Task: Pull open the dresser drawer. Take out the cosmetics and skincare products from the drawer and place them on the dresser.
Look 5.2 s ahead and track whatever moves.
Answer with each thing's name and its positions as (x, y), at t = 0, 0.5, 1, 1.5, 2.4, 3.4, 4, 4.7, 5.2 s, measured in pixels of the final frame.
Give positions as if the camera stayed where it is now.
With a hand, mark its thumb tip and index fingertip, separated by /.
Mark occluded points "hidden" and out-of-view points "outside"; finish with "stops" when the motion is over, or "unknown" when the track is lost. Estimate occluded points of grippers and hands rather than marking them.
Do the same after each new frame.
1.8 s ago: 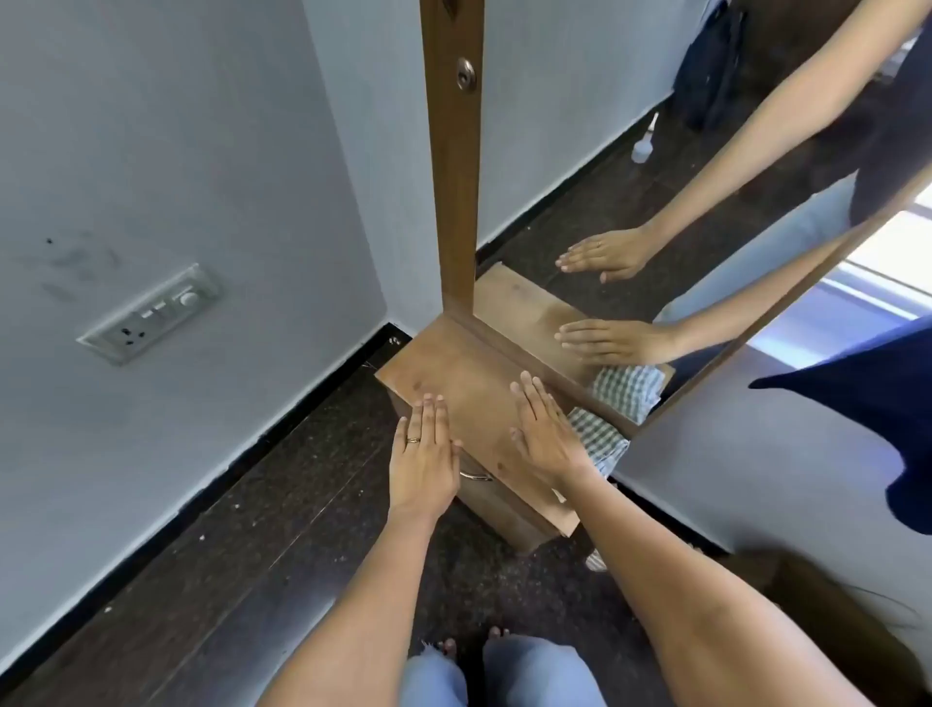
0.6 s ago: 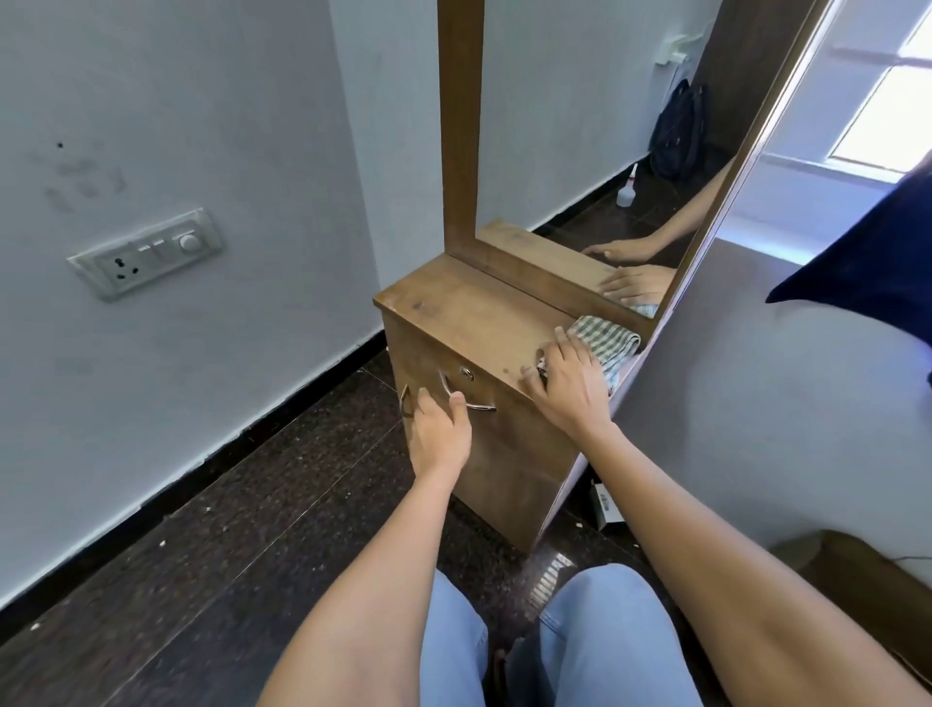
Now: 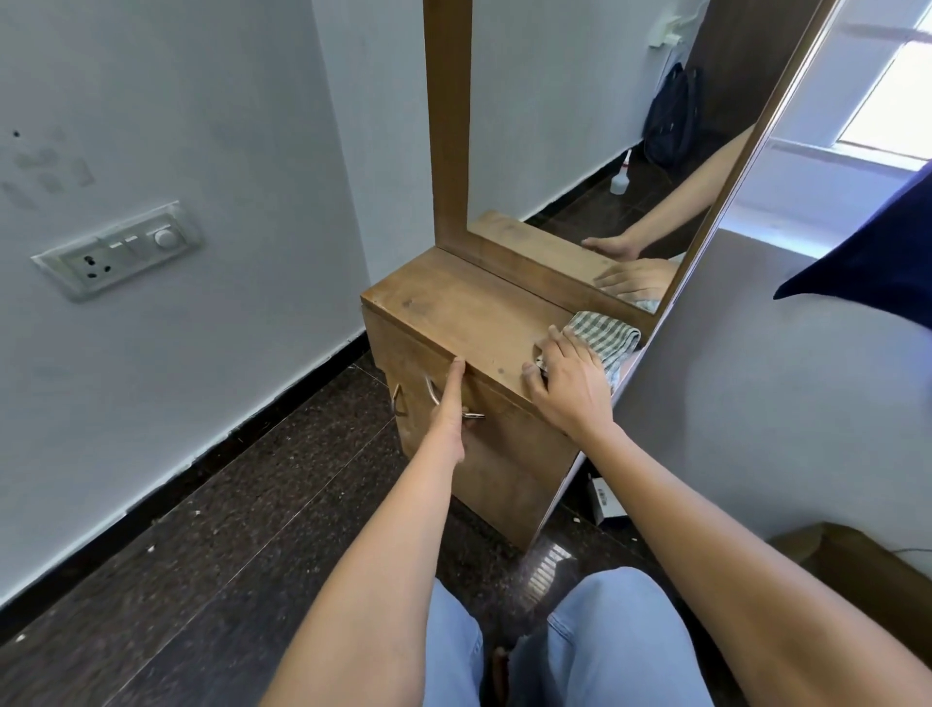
wooden dresser drawer: (463, 392) (434, 436) (399, 477) (386, 501) (397, 474) (403, 464) stops
pink glass perfume bottle: hidden hidden hidden (433, 401) hidden (443, 257) (442, 249) (449, 235) (442, 236)
left hand: (470, 350)/(467, 391) (437, 418)/(383, 461) (384, 471)/(304, 434) (351, 498)/(295, 449) (382, 430)/(357, 409) (352, 401)/(325, 389) stops
right hand: (531, 363)/(541, 343) (529, 363)/(541, 342) (532, 363)/(549, 336) (533, 366)/(550, 340) (442, 378)/(428, 355) (442, 256)/(453, 250) (446, 270)/(451, 256) (448, 260)/(462, 255) (428, 275)/(427, 271)

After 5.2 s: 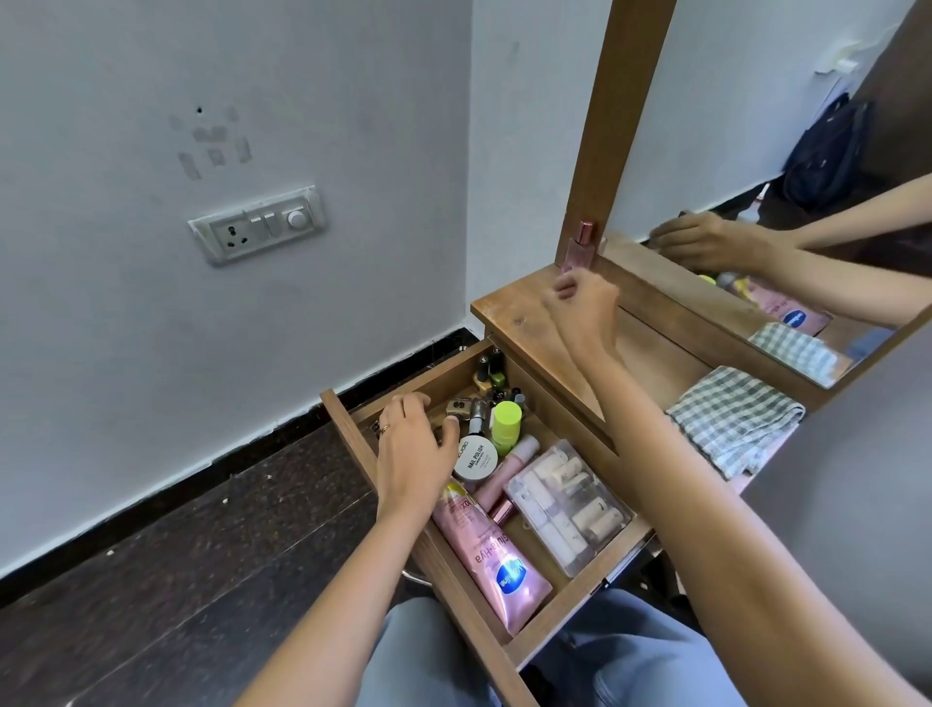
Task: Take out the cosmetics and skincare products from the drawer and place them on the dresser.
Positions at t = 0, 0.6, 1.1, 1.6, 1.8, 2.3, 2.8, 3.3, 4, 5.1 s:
lime green cylindrical bottle: (505, 427) (506, 415) (600, 286) (591, 272) stops
blue nail polish with black cap: (521, 404) (521, 404) (521, 404) (521, 404) (521, 404) (521, 404) (517, 411) (621, 300) (611, 286) (613, 285)
dark maroon nail polish: hidden hidden hidden hidden hidden hidden hidden (515, 408) (515, 408) (588, 305)
left hand: (449, 413)/(427, 397) (447, 416)/(427, 399) (448, 414)/(430, 398) (446, 412)/(430, 397) (446, 413)/(429, 397) (447, 429)/(433, 414) (442, 429)/(428, 420) (442, 430)/(430, 423) stops
right hand: (552, 296)/(551, 291) (510, 416)/(497, 390) (601, 282)/(615, 257) (596, 264)/(611, 240) (590, 258)/(609, 241) (508, 415)/(527, 394) (508, 409)/(517, 401) (612, 301)/(629, 284) (609, 303)/(637, 274) (607, 297)/(600, 294)

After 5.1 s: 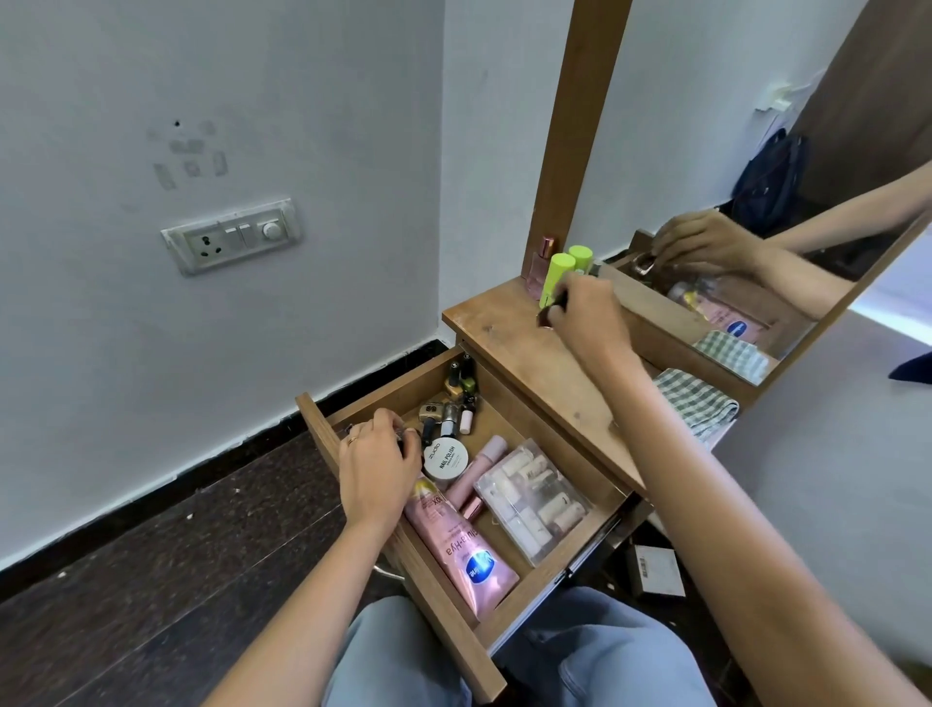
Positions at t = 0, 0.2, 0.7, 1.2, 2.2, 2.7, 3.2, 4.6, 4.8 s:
dark maroon nail polish: (549, 312) (574, 316) stops
pale pink cosmetic bottle: (475, 471) (475, 471) (475, 471) (475, 471) (483, 396) (558, 333) (537, 350) (609, 304) (609, 303)
right hand: (566, 305)/(560, 302) (588, 305)/(588, 297) (594, 297)/(599, 278) (486, 449)/(479, 447) (479, 374)/(478, 349) (577, 338)/(575, 314) (538, 368)/(542, 338) (606, 308)/(632, 291) (616, 307)/(640, 291)

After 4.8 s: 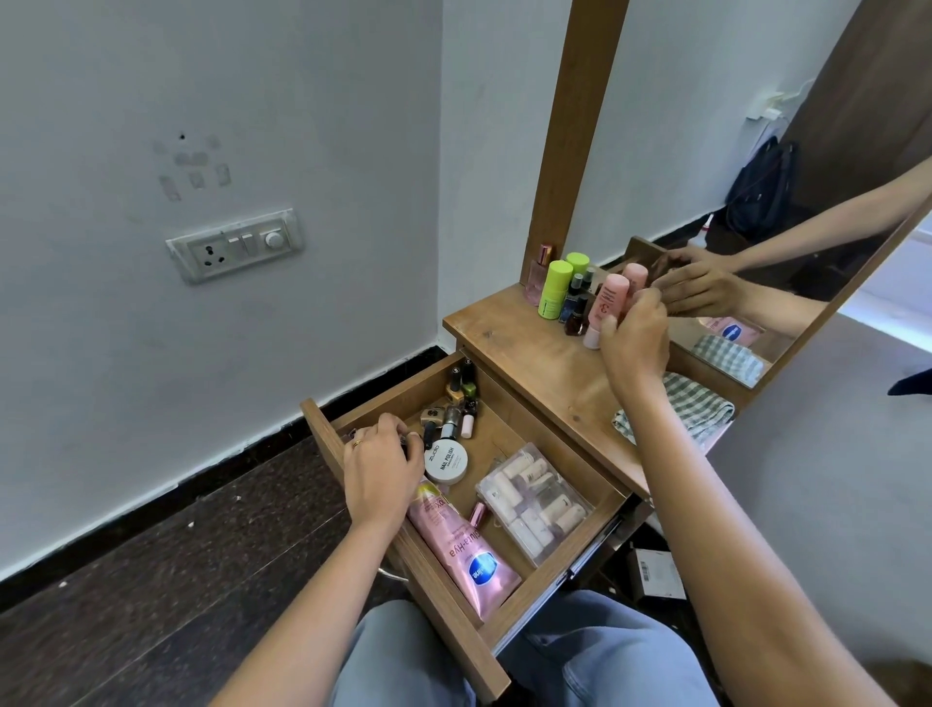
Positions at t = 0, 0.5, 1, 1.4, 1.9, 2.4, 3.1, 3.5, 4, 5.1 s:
amber nail polish with black cap: (454, 386) (464, 358) (474, 331) (481, 308) (519, 289) stops
green nail polish with black cap: (469, 385) (469, 385) (469, 385) (469, 385) (469, 385) (469, 385) (464, 346) (460, 320) (504, 292) (502, 285)
right hand: (612, 313)/(636, 298) (458, 382)/(458, 361) (457, 376)/(452, 362) (490, 285)/(497, 270) (540, 260)/(534, 250) (515, 257)/(511, 255) (450, 367)/(453, 370) (481, 278)/(472, 283) (520, 255)/(508, 262) (435, 437)/(413, 425)

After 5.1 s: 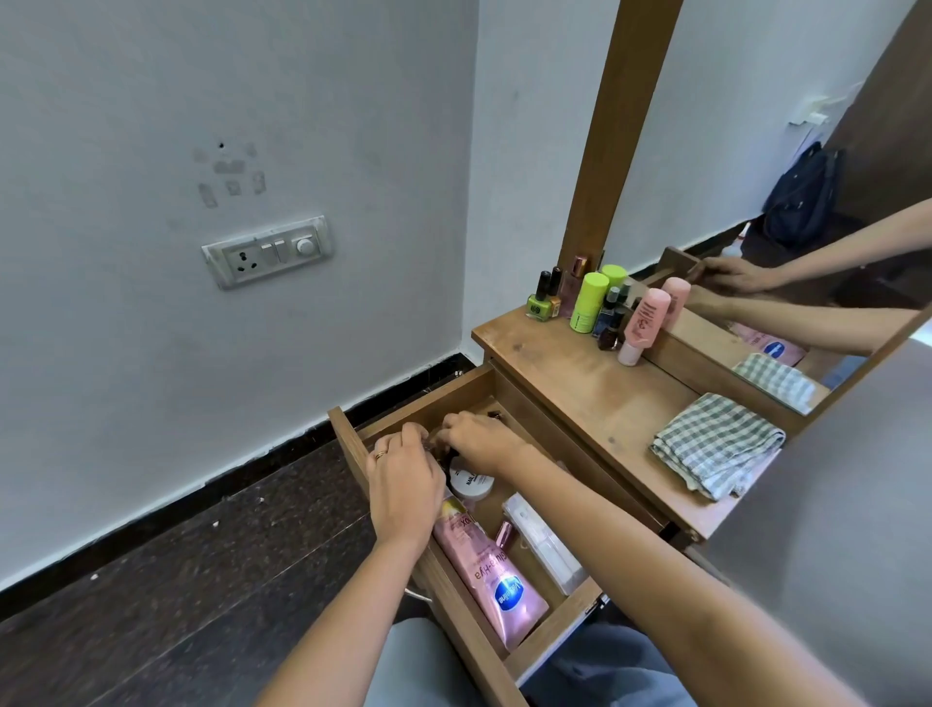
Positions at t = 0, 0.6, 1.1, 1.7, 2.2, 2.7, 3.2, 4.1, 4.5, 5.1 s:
square beige nail polish: hidden hidden (508, 317) (533, 309) stops
silver-capped glitter nail polish: (471, 430) (471, 430) (471, 430) (471, 430) (471, 430) (492, 379) (506, 343) (560, 311) stops
left hand: (427, 451)/(429, 438) (429, 449)/(431, 440) (432, 446)/(434, 440) (430, 443)/(434, 441) (430, 444)/(433, 441) (423, 448)/(425, 436) (425, 447)/(425, 440) (428, 448)/(428, 442) (404, 448)/(399, 428) (400, 448)/(394, 430)
right hand: (462, 451)/(439, 437) (451, 426)/(447, 408) (524, 293)/(514, 289) (548, 277)/(536, 276) (533, 274)/(521, 268) (461, 429)/(440, 423) (505, 338)/(504, 334) (574, 296)/(572, 284) (474, 405)/(466, 403) (449, 458)/(441, 446)

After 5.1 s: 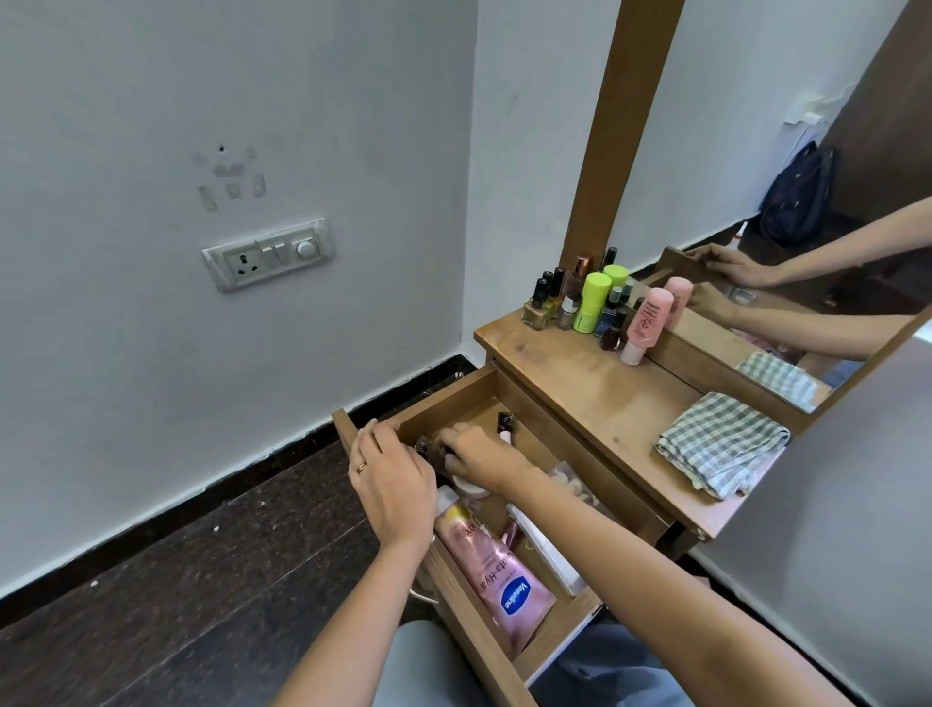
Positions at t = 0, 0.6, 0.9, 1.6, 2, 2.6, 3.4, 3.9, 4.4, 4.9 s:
bronze glitter nail polish: (434, 453) (562, 308) (559, 316) (559, 315) (559, 315) (559, 315) (559, 315) (559, 315) hidden hidden
rose glitter nail polish with black cap: (446, 466) (446, 466) (446, 466) (446, 466) (443, 464) (551, 328) stops
dark nail polish with pale pink cap: (505, 429) (505, 429) (505, 429) (505, 429) (505, 429) (505, 429) (505, 429) (504, 427) (562, 361) (577, 329)
right hand: (453, 460)/(445, 448) (575, 293)/(569, 286) (566, 300)/(557, 287) (472, 447)/(446, 448) (454, 449)/(439, 447) (549, 322)/(555, 313) (521, 353)/(523, 351) (522, 437)/(514, 438) (559, 340)/(579, 334) (592, 303)/(592, 297)

